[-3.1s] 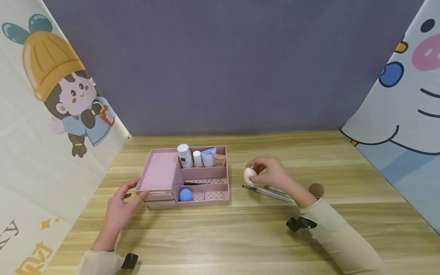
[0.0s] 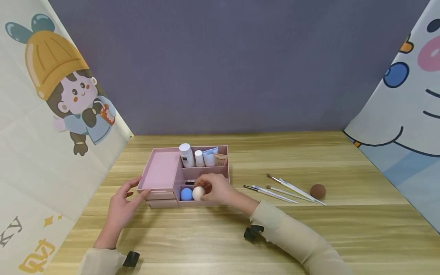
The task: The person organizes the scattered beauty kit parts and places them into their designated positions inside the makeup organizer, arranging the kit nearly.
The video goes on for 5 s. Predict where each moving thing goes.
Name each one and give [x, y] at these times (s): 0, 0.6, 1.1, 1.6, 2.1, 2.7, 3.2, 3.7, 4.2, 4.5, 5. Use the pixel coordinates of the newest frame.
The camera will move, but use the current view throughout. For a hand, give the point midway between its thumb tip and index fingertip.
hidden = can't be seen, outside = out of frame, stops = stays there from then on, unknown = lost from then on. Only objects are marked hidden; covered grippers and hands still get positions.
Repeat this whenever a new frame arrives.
right hand: [199, 194] [205, 187] [216, 180] [232, 176] [257, 172] [293, 165] [307, 172] [318, 186] [321, 191] [321, 192] [318, 189]

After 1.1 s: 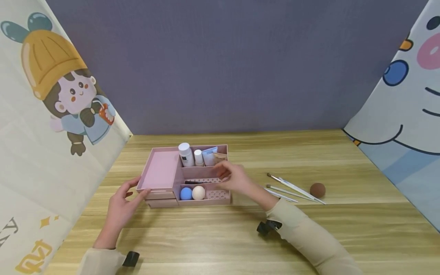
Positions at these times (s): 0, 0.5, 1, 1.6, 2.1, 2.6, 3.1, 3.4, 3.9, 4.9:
brown makeup sponge: [317, 190] [317, 190] [317, 190] [317, 190] [317, 190] [317, 190] [317, 190] [317, 189] [317, 188] [299, 179]
right hand: [216, 179] [232, 175] [257, 171] [293, 164] [307, 171] [318, 185] [321, 190] [321, 190] [317, 187] [299, 177]

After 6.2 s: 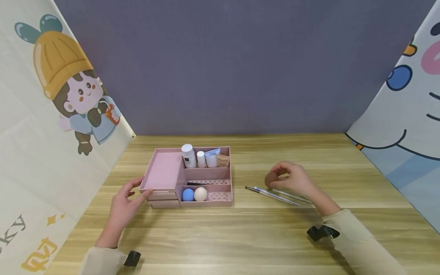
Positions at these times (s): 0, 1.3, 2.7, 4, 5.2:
brown makeup sponge: [272, 180] [246, 187] [221, 192] [215, 194] [216, 194]
right hand: [274, 179] [249, 189] [226, 196] [219, 197] [239, 190]

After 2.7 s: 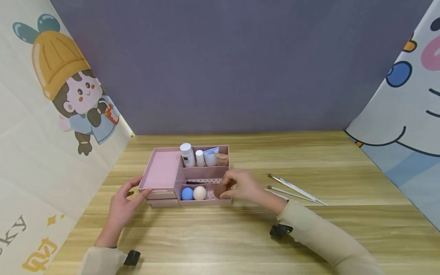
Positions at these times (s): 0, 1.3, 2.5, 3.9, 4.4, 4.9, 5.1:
right hand: [224, 194] [217, 196] [237, 189] [266, 194] stops

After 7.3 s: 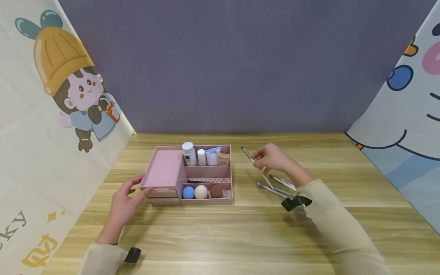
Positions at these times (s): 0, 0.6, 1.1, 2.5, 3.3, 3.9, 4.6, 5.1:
thin white makeup brush with dark tip: [258, 168] [253, 156] [245, 153] [209, 151] [192, 153] [180, 157] [172, 157] [168, 158]
right hand: [257, 163] [252, 152] [243, 148] [206, 146] [189, 148] [177, 151] [170, 152] [167, 154]

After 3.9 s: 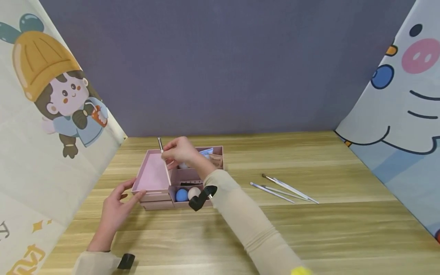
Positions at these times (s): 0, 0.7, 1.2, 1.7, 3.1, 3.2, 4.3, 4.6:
thin white makeup brush with dark tip: [165, 162] [157, 162] [153, 163] [153, 166] [154, 176] [154, 171] stops
right hand: [162, 156] [156, 157] [152, 159] [153, 164] [150, 167] [151, 167] [177, 166] [191, 166]

